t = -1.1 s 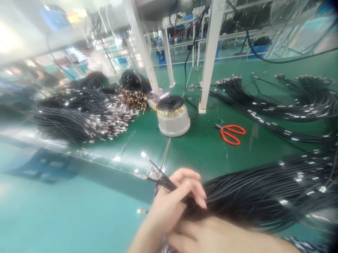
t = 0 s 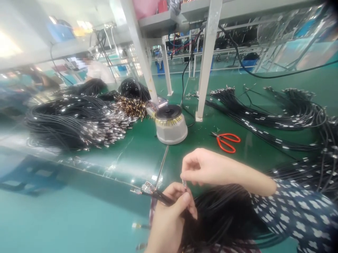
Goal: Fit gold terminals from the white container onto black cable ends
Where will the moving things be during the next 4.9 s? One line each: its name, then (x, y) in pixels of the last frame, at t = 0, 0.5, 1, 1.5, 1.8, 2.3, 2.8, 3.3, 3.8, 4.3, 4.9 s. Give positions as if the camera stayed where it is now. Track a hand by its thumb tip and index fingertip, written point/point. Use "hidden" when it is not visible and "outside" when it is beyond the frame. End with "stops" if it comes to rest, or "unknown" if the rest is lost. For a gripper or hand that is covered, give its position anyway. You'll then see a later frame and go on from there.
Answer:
bundle of black cables: (211, 209) (210, 206) (211, 206) (211, 208) (212, 209) (213, 212) (216, 214) (216, 214) (215, 214) (215, 215) (213, 217)
black cable with metal plug: (185, 186) (186, 187) (187, 186) (187, 186) (187, 186) (188, 188) (192, 191) (191, 191) (191, 191) (191, 191) (186, 189)
gold tape strip: hidden hidden hidden hidden (174, 115) (193, 177) (193, 192) (192, 191) (192, 191) (192, 192) (189, 187)
left hand: (191, 192)/(188, 195) (189, 193)/(185, 195) (191, 194)/(185, 196) (192, 195)/(186, 196) (192, 195)/(187, 197) (191, 192)/(187, 202) (196, 196)/(191, 209) (196, 196)/(191, 209) (197, 196)/(192, 208) (197, 196)/(193, 205) (188, 191)/(186, 210)
right hand: (186, 180)/(189, 186) (186, 117)/(186, 119) (178, 115)/(180, 118) (179, 113)/(180, 115) (179, 118)/(176, 115) (194, 179)/(201, 184) (195, 192)/(200, 194) (194, 191)/(200, 195) (194, 189)/(199, 194) (194, 189)/(199, 195) (196, 179)/(192, 187)

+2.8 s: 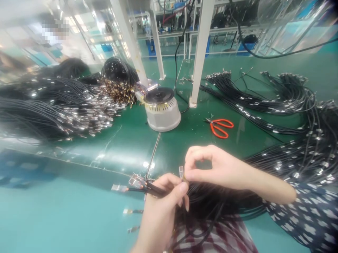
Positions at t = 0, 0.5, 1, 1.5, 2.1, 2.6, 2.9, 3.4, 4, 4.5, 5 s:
bundle of black cables: (206, 198) (206, 198) (205, 199) (205, 199) (203, 201) (204, 203) (203, 203) (203, 205) (203, 206) (204, 207) (198, 225)
black cable with metal plug: (182, 177) (182, 177) (182, 177) (182, 177) (176, 176) (177, 178) (176, 176) (175, 177) (178, 180) (179, 185) hidden
gold tape strip: (184, 179) (182, 177) (182, 177) (183, 178) (179, 174) (180, 178) (179, 178) (175, 178) hidden hidden hidden
left hand: (187, 182)/(181, 195) (187, 182)/(181, 194) (188, 182)/(182, 194) (188, 182)/(183, 191) (178, 178)/(176, 197) (181, 180)/(180, 188) (182, 181)/(176, 190) (178, 178)/(180, 193) (185, 185)/(183, 196) (180, 180)/(185, 196) (196, 193)/(197, 212)
right hand: (186, 178)/(190, 180) (185, 177)/(191, 180) (184, 175)/(189, 180) (184, 176)/(190, 181) (187, 165)/(183, 174) (183, 175)/(188, 182) (183, 175)/(188, 182) (176, 175)/(184, 183) (178, 182)/(182, 183) (179, 180)/(175, 186) (163, 182)/(160, 176)

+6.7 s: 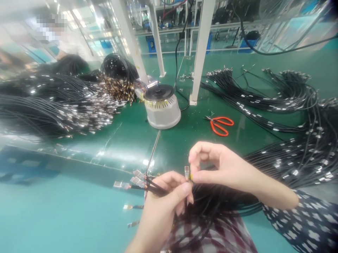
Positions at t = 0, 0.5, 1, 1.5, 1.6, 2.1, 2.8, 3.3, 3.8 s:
black cable with metal plug: (188, 176) (190, 177) (189, 177) (190, 177) (190, 177) (187, 176) (179, 172) stops
gold tape strip: (190, 177) (191, 177) (192, 179) (190, 178) (190, 178) (188, 179) (182, 175) (181, 175) (179, 174)
left hand: (192, 183)/(188, 190) (194, 184)/(189, 193) (193, 185)/(188, 192) (193, 185)/(188, 192) (194, 185)/(189, 193) (185, 175)/(186, 192) (179, 174)/(179, 188) stops
right hand: (193, 181)/(195, 166) (192, 180)/(202, 164) (195, 180)/(203, 165) (191, 179)/(202, 164) (192, 179)/(202, 164) (192, 179)/(199, 168) (186, 175)/(197, 165) (185, 174)/(197, 165) (181, 172)/(195, 163)

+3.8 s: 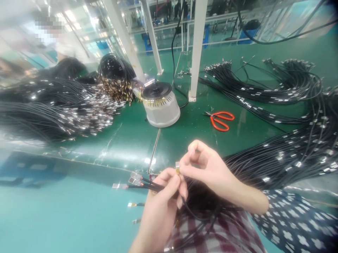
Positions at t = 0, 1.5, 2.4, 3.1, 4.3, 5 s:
bundle of black cables: (202, 195) (173, 213) (203, 187) (200, 181) (202, 185) (206, 193)
black cable with metal plug: hidden hidden (180, 166) (178, 164) (177, 164) (186, 170)
gold tape strip: hidden hidden hidden hidden (147, 100) (187, 173)
left hand: (180, 173)/(181, 183) (191, 182)/(184, 171) (188, 173)/(183, 175) (182, 173)/(181, 173) (183, 174)/(181, 173) (187, 178)/(187, 181)
right hand: (180, 169)/(195, 159) (176, 210)/(174, 221) (170, 149)/(178, 164) (163, 95)/(166, 104) (155, 109)/(155, 106) (186, 174)/(194, 174)

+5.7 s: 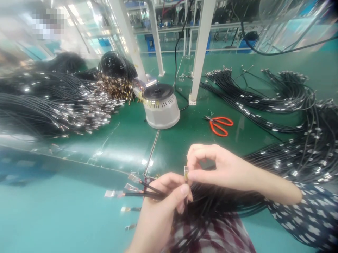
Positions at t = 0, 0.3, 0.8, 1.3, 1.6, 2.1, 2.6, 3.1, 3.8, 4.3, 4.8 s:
bundle of black cables: (207, 199) (208, 200) (206, 199) (203, 201) (202, 202) (200, 203) (205, 201) (177, 217) (200, 202) (203, 199) (204, 198)
black cable with metal plug: (187, 176) (187, 176) (180, 173) (179, 174) (179, 175) (177, 176) (179, 179) (157, 214) (152, 226) (151, 223) (155, 223)
gold tape strip: (187, 178) (187, 178) (183, 177) (179, 176) (179, 175) (171, 185) (162, 196) (152, 209) (147, 224) (146, 221) (152, 221)
gold tape strip: hidden hidden hidden hidden (181, 161) (176, 163) (174, 163) (176, 179) (172, 150) (182, 157) (190, 169)
left hand: (190, 185)/(188, 188) (190, 183)/(188, 186) (182, 177)/(182, 187) (186, 182)/(177, 186) (183, 179)/(181, 189) (186, 183)/(178, 188) (186, 184)/(186, 194) (188, 188)/(184, 180) (185, 187)/(185, 182) (187, 186)/(181, 187) (185, 179)/(178, 183)
right hand: (188, 177)/(195, 178) (189, 178)/(195, 180) (186, 172)/(188, 175) (186, 173)/(192, 179) (179, 172)/(187, 179) (177, 175)/(183, 179) (177, 178)/(178, 181) (182, 213)/(168, 206) (171, 165)/(177, 174) (183, 168)/(185, 175) (191, 165)/(193, 166)

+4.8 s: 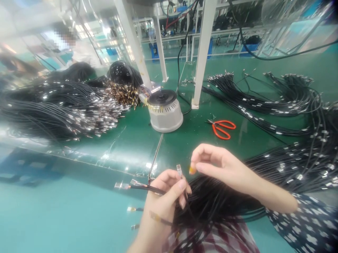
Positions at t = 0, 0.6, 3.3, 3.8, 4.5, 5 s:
bundle of black cables: (206, 197) (210, 200) hidden hidden (197, 200) (202, 204)
black cable with metal plug: (180, 173) (190, 177) hidden hidden (178, 176) (179, 178)
gold tape strip: (192, 169) (191, 179) hidden hidden (183, 179) (180, 180)
left hand: (188, 180)/(182, 183) (193, 184)/(188, 187) unknown
right hand: (193, 166)/(195, 167) (194, 179)/(193, 163) unknown

